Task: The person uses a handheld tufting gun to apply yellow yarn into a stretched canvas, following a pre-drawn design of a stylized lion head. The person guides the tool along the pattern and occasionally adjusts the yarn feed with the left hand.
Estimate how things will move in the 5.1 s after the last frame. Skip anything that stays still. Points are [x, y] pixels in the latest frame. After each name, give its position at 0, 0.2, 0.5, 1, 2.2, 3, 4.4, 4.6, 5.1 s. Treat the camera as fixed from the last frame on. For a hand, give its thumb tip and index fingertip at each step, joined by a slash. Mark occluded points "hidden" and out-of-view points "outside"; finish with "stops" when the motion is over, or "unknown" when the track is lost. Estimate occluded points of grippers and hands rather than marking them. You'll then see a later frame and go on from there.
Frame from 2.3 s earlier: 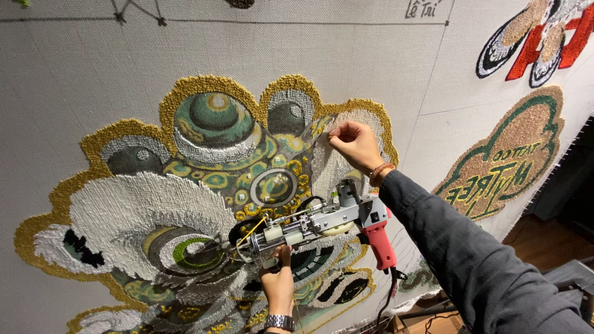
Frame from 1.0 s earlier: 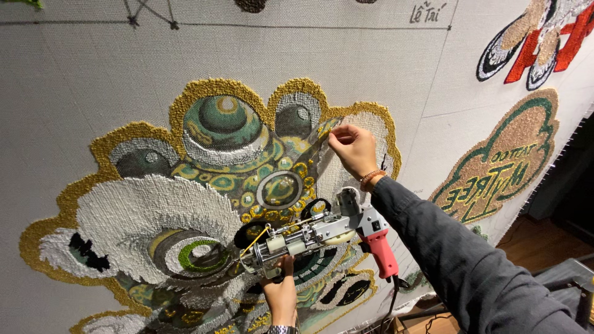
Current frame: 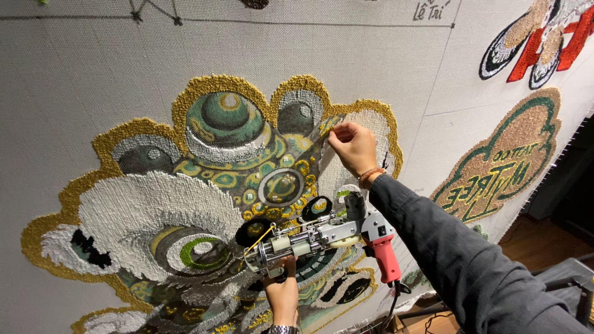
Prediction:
tufting gun with red handle: [336, 235] [338, 234] [339, 229] [346, 230] [401, 261] [446, 266] [352, 273] [366, 264] [403, 265]
yellow yarn strand: [300, 315] [300, 317] [300, 316] [307, 327] [335, 324] [371, 319] [359, 301] outside [342, 323]
left hand: [293, 257]/[294, 260] [292, 257]/[291, 260] [294, 254]/[291, 255] [299, 253]/[297, 249] [342, 277]/[338, 275] [370, 269]/[373, 272] [301, 276]/[299, 278] [314, 272]/[316, 273] [339, 274]/[343, 272]
right hand: [331, 134]/[333, 132] [335, 137]/[337, 138] [353, 172]/[348, 160] [417, 222]/[375, 247] [446, 283]/[430, 291] outside [471, 269]/[465, 279] [462, 297]/[452, 273] [460, 293]/[435, 305]

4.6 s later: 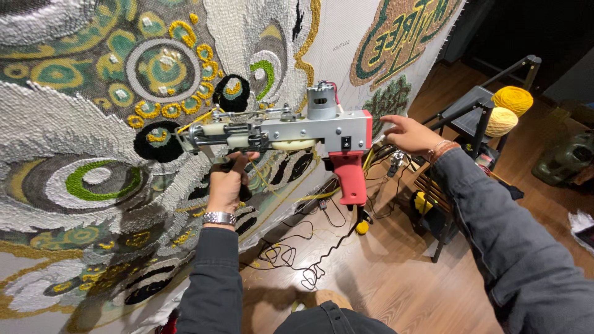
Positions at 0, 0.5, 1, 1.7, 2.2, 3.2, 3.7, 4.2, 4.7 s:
tufting gun with red handle: [295, 132] [330, 122] [348, 109] outside outside outside outside outside outside
yellow yarn strand: [306, 197] [285, 191] [291, 182] [292, 110] [275, 96] [267, 81] [247, 75] [241, 75] [252, 96]
left hand: [243, 154]/[247, 155] [273, 150]/[277, 148] [291, 135]/[287, 145] [275, 45]/[270, 65] [248, 12]/[245, 34] [236, 5]/[225, 22] outside/[202, 7] outside/[204, 6] outside
right hand: [385, 137]/[377, 119] [380, 130]/[361, 149] [388, 132]/[372, 144] [402, 22]/[392, 35] outside/[377, 8] outside/[353, 3] outside/[306, 8] outside/[308, 11] outside/[327, 14]

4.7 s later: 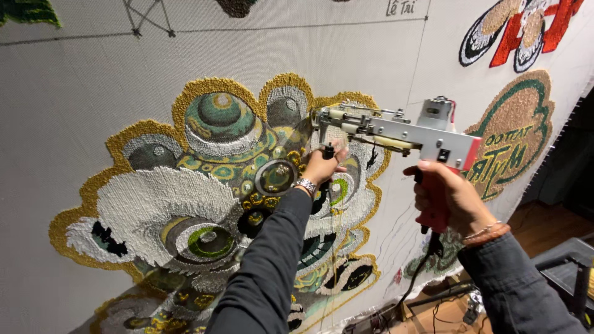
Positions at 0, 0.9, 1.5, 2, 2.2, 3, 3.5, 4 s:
tufting gun with red handle: [405, 134] [417, 141] [408, 137] [390, 140] [396, 143] [415, 145] [407, 138] [383, 137]
yellow yarn strand: [333, 215] [348, 219] [339, 216] [329, 211] [332, 216] [347, 221] [338, 214] [326, 199]
left hand: [347, 150]/[339, 140] [354, 164]/[355, 165] [343, 160]/[345, 162] [334, 157]/[333, 158] [336, 161]/[340, 160] [357, 167]/[350, 170] [350, 159]/[343, 163] [318, 145]/[304, 151]
right hand: [424, 165]/[406, 175] [443, 173]/[423, 185] [430, 165]/[412, 178] [398, 170]/[392, 179] [410, 175]/[399, 181] [439, 176]/[419, 187] [423, 169]/[410, 178] [388, 164]/[383, 176]

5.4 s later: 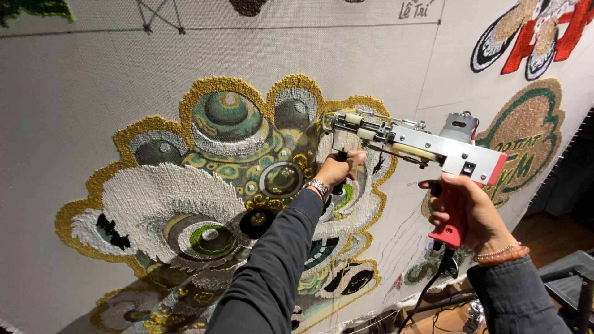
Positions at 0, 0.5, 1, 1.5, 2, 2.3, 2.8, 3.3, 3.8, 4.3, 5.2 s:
tufting gun with red handle: [421, 145] [429, 149] [437, 153] [430, 150] [424, 147] [418, 141] [392, 142] [395, 143] [399, 143] [427, 148] [432, 151]
yellow yarn strand: [355, 212] [356, 213] [356, 219] [356, 221] [352, 219] [347, 214] [330, 205] [330, 202] [331, 203] [355, 214] [354, 219]
left hand: [365, 157]/[367, 153] [368, 159]/[369, 159] [365, 164]/[366, 168] [367, 165]/[365, 167] [361, 166]/[360, 170] [357, 157]/[359, 161] [331, 146]/[323, 154] [331, 144]/[323, 154] [336, 144]/[327, 157] [365, 155]/[364, 151] [362, 162]/[368, 164]
right hand: [447, 177]/[424, 189] [455, 183]/[433, 192] [462, 189]/[435, 195] [455, 185]/[433, 193] [450, 180]/[425, 189] [435, 171]/[416, 182] [395, 170]/[388, 180] [400, 171]/[391, 182] [404, 172]/[394, 182] [452, 180]/[424, 185] [456, 186]/[429, 189]

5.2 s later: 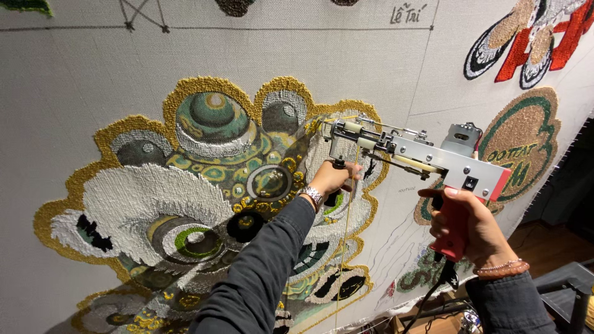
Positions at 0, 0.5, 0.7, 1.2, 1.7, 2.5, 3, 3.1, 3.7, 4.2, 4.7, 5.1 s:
tufting gun with red handle: [425, 156] [418, 147] [412, 142] [389, 133] [400, 136] [434, 148] [434, 154] [433, 152] [428, 148] [401, 136] stops
yellow yarn strand: [348, 223] [343, 218] [341, 214] [331, 200] [323, 202] [351, 223] [348, 227] [353, 225] [348, 223] [342, 210] [329, 199] [337, 195]
left hand: [357, 165]/[363, 168] [354, 166]/[355, 169] [350, 157]/[348, 160] [334, 139]/[328, 140] [339, 138]/[333, 151] [361, 164]/[360, 168] [357, 168]/[361, 170] [359, 167]/[361, 170] [362, 166]/[356, 168] [338, 153]/[326, 160] [318, 143]/[306, 143] [317, 143]/[308, 143]
right hand: [448, 191]/[422, 194] [443, 183]/[417, 185] [427, 176]/[422, 186] [399, 170]/[404, 183] [408, 168]/[410, 182] [463, 184]/[433, 187] [463, 190]/[431, 192] [462, 188]/[431, 192] [452, 182]/[424, 191] [414, 168]/[402, 179] [399, 166]/[389, 181] [403, 164]/[386, 178]

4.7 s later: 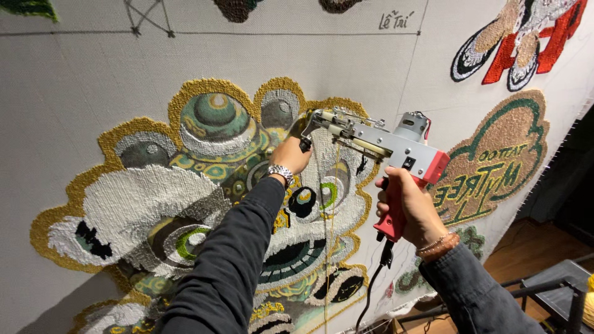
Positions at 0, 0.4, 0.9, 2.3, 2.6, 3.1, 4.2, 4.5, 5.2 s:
tufting gun with red handle: [382, 142] [386, 142] [395, 147] [399, 202] [376, 221] [332, 226] [320, 230] [323, 227] [324, 233]
yellow yarn strand: [324, 204] [331, 200] [340, 205] [338, 257] [322, 286] [300, 304] [287, 317] [290, 318] [290, 321]
left hand: [311, 151]/[300, 151] [310, 150]/[302, 151] [321, 154]/[310, 154] [339, 208]/[341, 208] [320, 239]/[325, 232] [297, 252]/[299, 248] [279, 260]/[280, 256] [281, 260]/[282, 255] [282, 265]/[281, 261]
right hand: [388, 169]/[380, 184] [392, 167]/[377, 181] [405, 175]/[387, 186] [428, 230]/[406, 245] [404, 240]/[401, 250] [362, 185]/[368, 178] [326, 138]/[328, 138] [331, 144]/[334, 146] [327, 139]/[329, 139]

